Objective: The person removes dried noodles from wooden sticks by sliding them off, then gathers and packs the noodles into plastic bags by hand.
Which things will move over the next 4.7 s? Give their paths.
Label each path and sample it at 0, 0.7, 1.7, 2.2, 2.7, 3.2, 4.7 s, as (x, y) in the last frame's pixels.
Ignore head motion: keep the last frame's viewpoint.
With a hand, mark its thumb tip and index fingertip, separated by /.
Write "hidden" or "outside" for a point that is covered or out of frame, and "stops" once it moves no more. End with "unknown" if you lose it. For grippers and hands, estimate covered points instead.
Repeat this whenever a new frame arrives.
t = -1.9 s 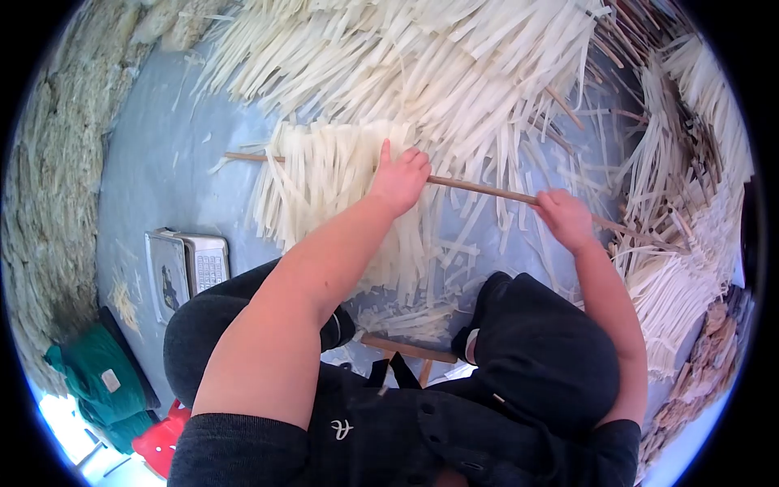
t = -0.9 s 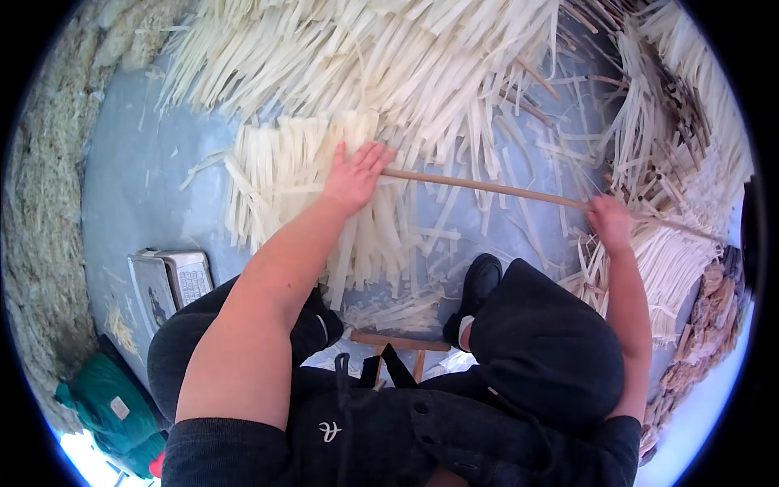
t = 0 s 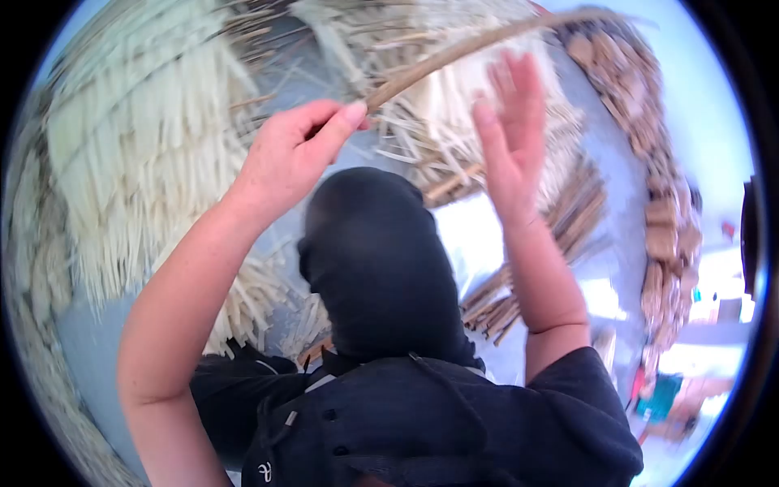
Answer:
left hand: (356, 124)/(358, 131) (506, 195)/(510, 188) (294, 485)/(293, 484) (294, 479)/(294, 477) (289, 474)/(289, 472) (279, 467)/(278, 465) (205, 421)/(202, 420)
right hand: (485, 109)/(520, 58) (530, 274)/(545, 265) (464, 229)/(471, 227) (468, 241)/(476, 236) (463, 258)/(470, 254) (455, 279)/(458, 277) (456, 251)/(458, 260)

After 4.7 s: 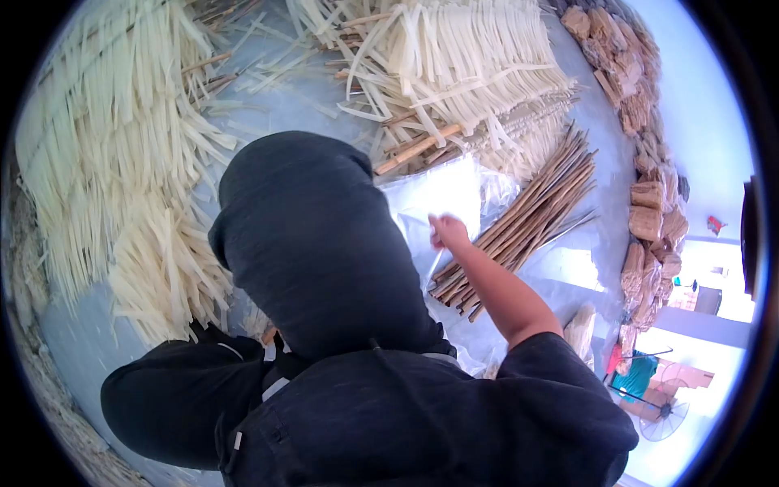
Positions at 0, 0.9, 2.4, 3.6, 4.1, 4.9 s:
clear plastic bag: (432, 213) (469, 202) hidden (42, 371) (58, 361) (78, 383)
left hand: (177, 412)/(174, 411) (51, 324)/(48, 298) (54, 347)/(45, 332) (62, 309)/(70, 298) (75, 303)/(79, 290) (76, 301)/(76, 286)
right hand: (428, 221)/(431, 231) (533, 129)/(526, 131) (47, 315)/(44, 304) (71, 312)/(73, 304) (74, 297)/(81, 291) (89, 312)/(101, 303)

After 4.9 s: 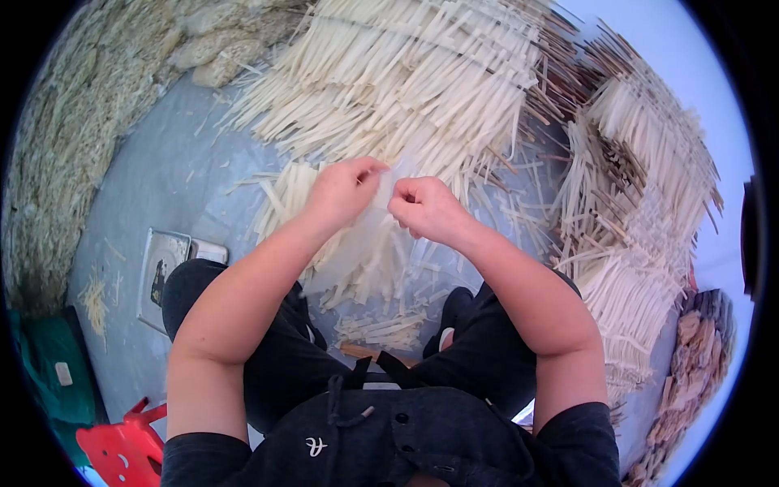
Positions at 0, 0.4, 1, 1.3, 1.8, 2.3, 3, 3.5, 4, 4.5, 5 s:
clear plastic bag: (371, 225) (372, 225) (382, 210) (404, 188) (391, 185) (398, 194) (407, 208) (399, 205) (320, 161) (341, 214) (365, 192)
left hand: (371, 176)/(378, 169) (384, 177)/(389, 169) (377, 160)/(373, 155) (345, 156)/(341, 155) (341, 144)/(343, 149) (362, 147)/(364, 151) (368, 182)/(359, 194) (347, 167)/(354, 157) (265, 122)/(280, 104) (341, 193)/(355, 171) (446, 388)/(494, 374)
right hand: (393, 206)/(401, 216) (410, 182)/(418, 184) (444, 158)/(450, 166) (478, 130)/(482, 135) (395, 216)/(393, 205) (359, 249)/(355, 233) (365, 235)/(367, 227) (356, 249)/(360, 236) (367, 197)/(344, 166) (344, 201)/(335, 181) (378, 173)/(375, 127)

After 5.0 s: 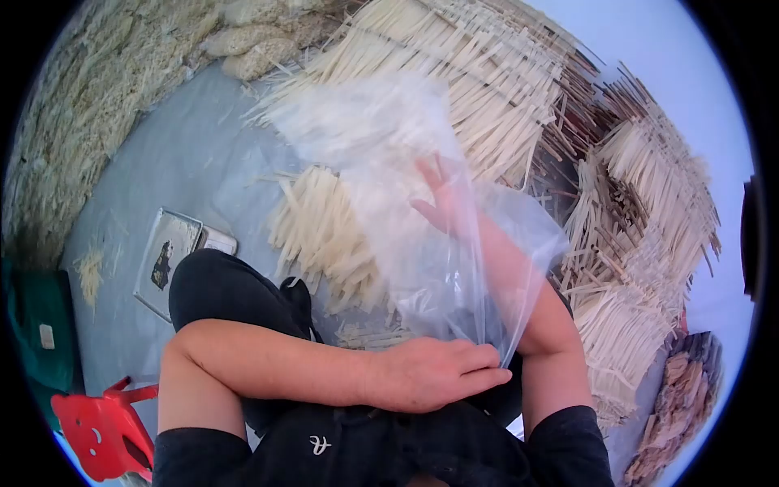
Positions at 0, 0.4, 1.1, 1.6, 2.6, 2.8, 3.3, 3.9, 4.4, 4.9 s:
clear plastic bag: (414, 201) (447, 222) (294, 136) (233, 147) (250, 178) stops
bundle of dried flat noodles: (335, 231) (335, 231) (335, 231) (335, 231) (347, 227) (351, 223) (363, 233) (366, 236) (364, 241) (335, 204)
single dried noodle strip: hidden hidden hidden hidden hidden hidden (309, 162) (309, 162) (310, 164) (322, 118)
left hand: (463, 388)/(508, 376) (450, 326)/(494, 315) (216, 57)/(226, 41) (221, 162)/(216, 157) (305, 200)/(289, 197) (311, 198)/(296, 195) (339, 221)/(334, 220) (349, 242)/(349, 237) (315, 198)/(319, 192) (335, 143)/(335, 140)
right hand: (412, 187)/(416, 144) (426, 192)/(419, 151) (353, 163)/(341, 134) (335, 222)/(328, 214) (414, 236)/(433, 243) (434, 236)/(451, 246) (391, 226)/(406, 229) (393, 205)/(399, 187) (342, 245)/(336, 233) (336, 181)/(348, 154)

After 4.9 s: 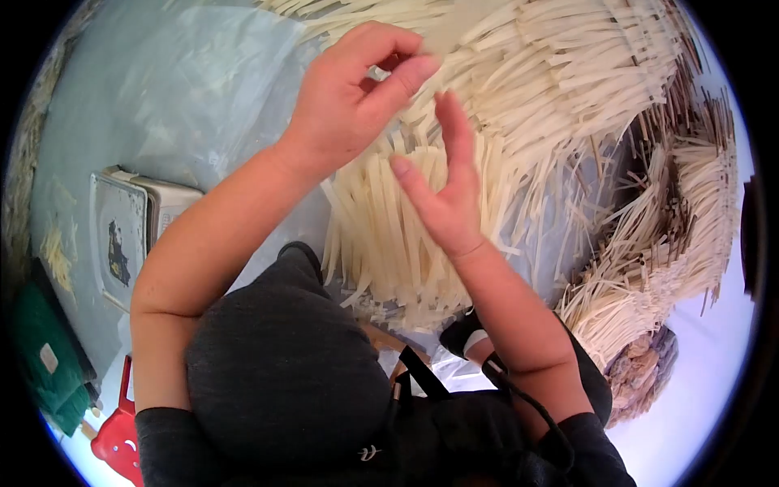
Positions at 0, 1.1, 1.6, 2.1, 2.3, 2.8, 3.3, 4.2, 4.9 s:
bundle of dried flat noodles: (402, 231) (382, 232) (383, 235) (349, 238) (364, 232) (344, 237) stops
left hand: (420, 75)/(416, 60) (350, 246)/(340, 226) (359, 251)/(338, 204) (338, 237)/(329, 214) (340, 231)/(331, 208) (341, 229)/(330, 209) (327, 257)/(295, 254) (352, 237)/(364, 214) (291, 222)/(273, 193)
right hand: (402, 162)/(440, 101) (362, 252)/(366, 219) (400, 210)/(425, 180) (359, 237)/(363, 197) (389, 231)/(398, 197) (359, 250)/(365, 204) (361, 250)/(374, 203) (416, 242)/(417, 214) (382, 231)/(393, 205)

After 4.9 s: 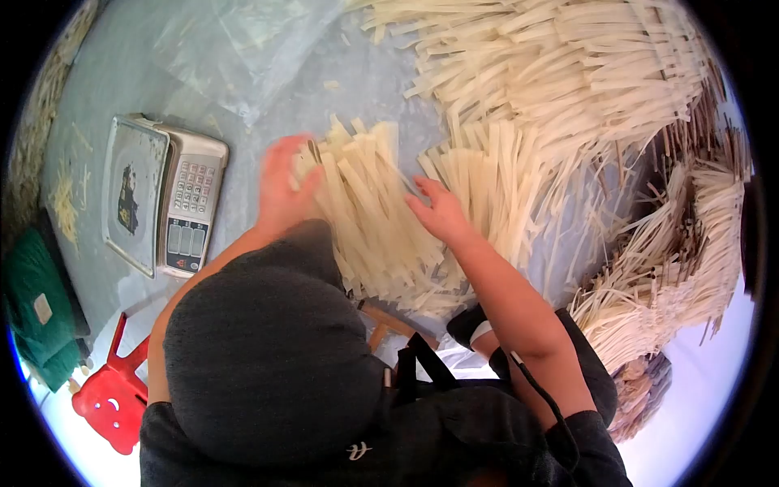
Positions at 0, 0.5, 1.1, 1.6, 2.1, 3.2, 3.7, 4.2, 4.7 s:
bundle of dried flat noodles: (369, 207) (361, 205) (373, 178) (376, 173) (386, 177) (385, 187) (400, 193) (411, 183) (420, 177)
left hand: (318, 176)/(304, 143) (362, 198)/(361, 178) (371, 157)/(368, 157) (372, 175)/(368, 161) (373, 199)/(377, 172) (363, 205)/(373, 191) (386, 200)/(396, 186) (377, 186)/(388, 182) (264, 82)/(283, 56)
right hand: (408, 200)/(421, 178) (348, 227)/(381, 172) (360, 204)/(405, 138) (364, 203)/(400, 138) (371, 197)/(411, 133) (372, 204)/(374, 177) (401, 193)/(389, 177) (417, 185)/(394, 178) (431, 177)/(405, 172)

